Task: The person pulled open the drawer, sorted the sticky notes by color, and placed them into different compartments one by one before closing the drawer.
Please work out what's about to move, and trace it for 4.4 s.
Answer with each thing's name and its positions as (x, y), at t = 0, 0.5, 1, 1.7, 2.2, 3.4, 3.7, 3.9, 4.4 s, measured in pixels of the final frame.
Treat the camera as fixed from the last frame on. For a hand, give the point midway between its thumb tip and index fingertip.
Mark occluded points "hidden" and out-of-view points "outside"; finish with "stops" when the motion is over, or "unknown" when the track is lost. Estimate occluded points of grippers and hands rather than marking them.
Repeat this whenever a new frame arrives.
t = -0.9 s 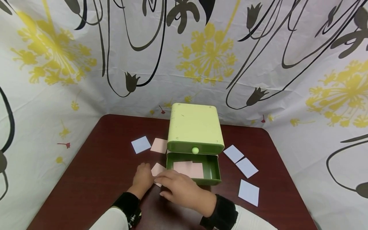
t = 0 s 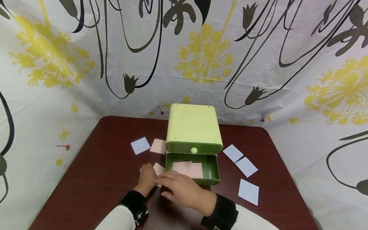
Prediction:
pink sticky note pad: (159, 172) (158, 175) (154, 173) (157, 164) (189, 165) (205, 167) (205, 170) (205, 170) (203, 168)
left hand: (156, 174) (156, 174) (149, 172) (152, 163) (185, 165) (208, 164) (207, 163) (206, 164) (188, 167)
right hand: (160, 189) (174, 186) (194, 179) (212, 175) (220, 176) unknown

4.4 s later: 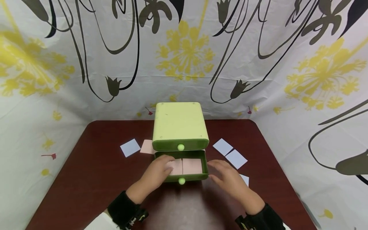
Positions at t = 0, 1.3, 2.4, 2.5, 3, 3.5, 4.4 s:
left hand: (175, 165) (146, 142) (150, 148) (150, 148) (150, 149) (151, 149) (141, 149)
right hand: (211, 171) (176, 177) (179, 181) (179, 181) (181, 179) (184, 179) (187, 180)

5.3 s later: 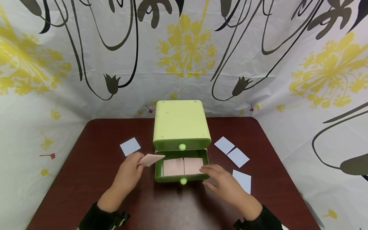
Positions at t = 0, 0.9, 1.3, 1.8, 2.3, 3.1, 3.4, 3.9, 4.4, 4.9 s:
pink sticky note pad: (151, 160) (187, 163) (187, 164) (187, 163) (186, 164) (182, 163) stops
left hand: (146, 163) (183, 164) (185, 163) (184, 159) (183, 159) (151, 155) (144, 142) (146, 121) (154, 108) (159, 105)
right hand: (204, 178) (212, 179) stops

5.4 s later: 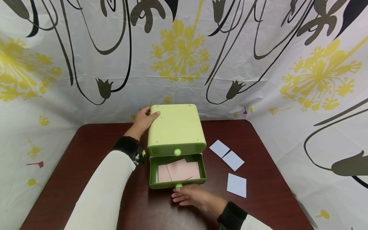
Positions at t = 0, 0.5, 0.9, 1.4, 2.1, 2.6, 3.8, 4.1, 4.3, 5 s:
green drawer with round knob: (178, 172) (178, 171) (177, 169) (177, 165) (177, 162) stops
right hand: (176, 193) (176, 187) (176, 183) (176, 174) (175, 166) (175, 164) (173, 169) (178, 174) (177, 172) (176, 171)

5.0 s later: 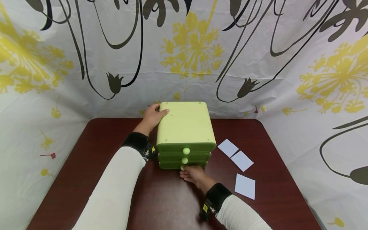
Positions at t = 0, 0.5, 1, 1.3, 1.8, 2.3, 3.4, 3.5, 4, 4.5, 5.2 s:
right hand: (183, 169) (184, 169) (184, 170) (184, 170) (185, 170) (185, 170) (184, 170) (185, 170) (184, 172) (184, 176) (185, 187)

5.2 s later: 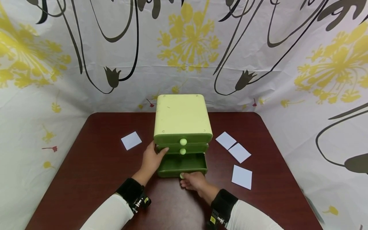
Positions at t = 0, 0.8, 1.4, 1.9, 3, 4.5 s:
left hand: (166, 144) (166, 143) (165, 144) (152, 157) (205, 182) (215, 185)
right hand: (183, 179) (182, 187) (182, 189) (197, 196) (246, 179) (248, 181)

